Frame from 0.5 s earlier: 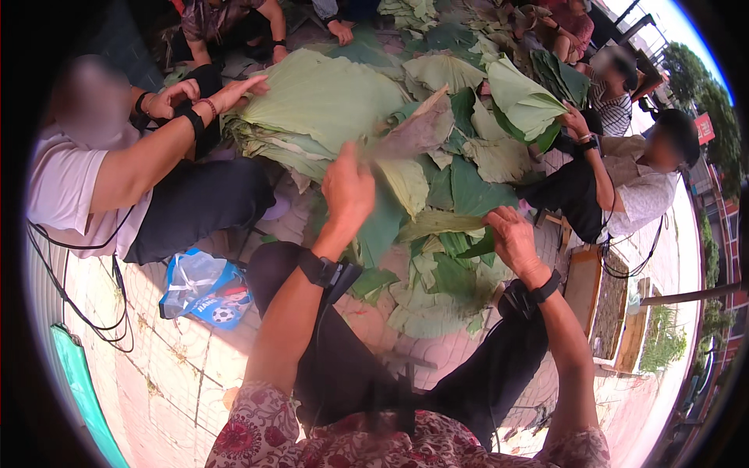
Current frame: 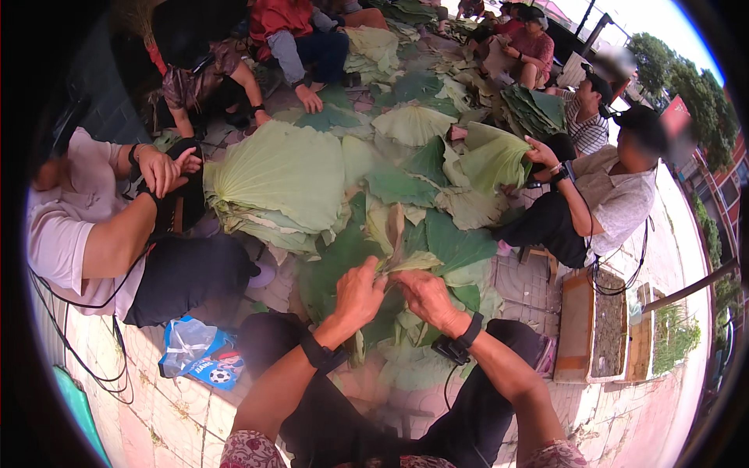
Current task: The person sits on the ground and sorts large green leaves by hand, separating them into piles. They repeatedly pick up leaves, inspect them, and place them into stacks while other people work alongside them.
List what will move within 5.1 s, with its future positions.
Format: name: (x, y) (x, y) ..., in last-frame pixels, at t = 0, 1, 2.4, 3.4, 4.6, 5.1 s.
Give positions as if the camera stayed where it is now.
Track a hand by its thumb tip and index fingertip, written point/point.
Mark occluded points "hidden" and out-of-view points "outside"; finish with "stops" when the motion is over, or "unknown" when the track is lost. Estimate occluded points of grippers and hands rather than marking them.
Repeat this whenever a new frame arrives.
bunch of folded lotus leaves: (393, 243) (352, 231) (343, 229) (342, 234) (395, 238) (402, 240)
green lotus leaf: hidden hidden (435, 295) (409, 278) (438, 248) (424, 241)
left hand: (384, 274)/(378, 259) (312, 254)/(302, 231) (311, 252)/(305, 229) (320, 238)/(303, 221) (388, 275)/(378, 260) (399, 276)/(388, 261)
right hand: (408, 286)/(396, 275) (439, 274)/(431, 269) (406, 298)/(410, 299) (465, 290)/(455, 281) (410, 282)/(401, 270) (417, 271)/(416, 263)

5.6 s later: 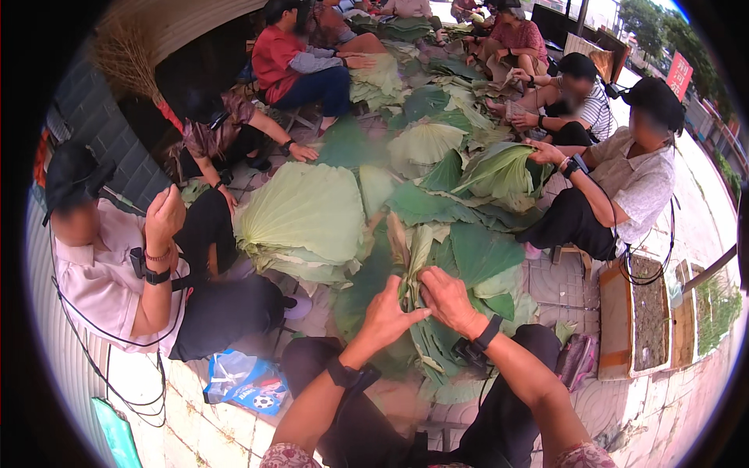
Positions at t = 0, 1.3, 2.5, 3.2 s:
bunch of folded lotus leaves: (410, 257) (369, 259) (373, 250) (392, 252)
green lotus leaf: hidden (467, 305) (457, 296) (449, 309)
left hand: (428, 310)/(405, 283) (345, 295)/(335, 277) (354, 289)/(344, 272) (402, 284)/(385, 271)
right hand: (426, 285)/(424, 278) (479, 294)/(475, 279) (455, 279)/(459, 279) (473, 283)/(472, 280)

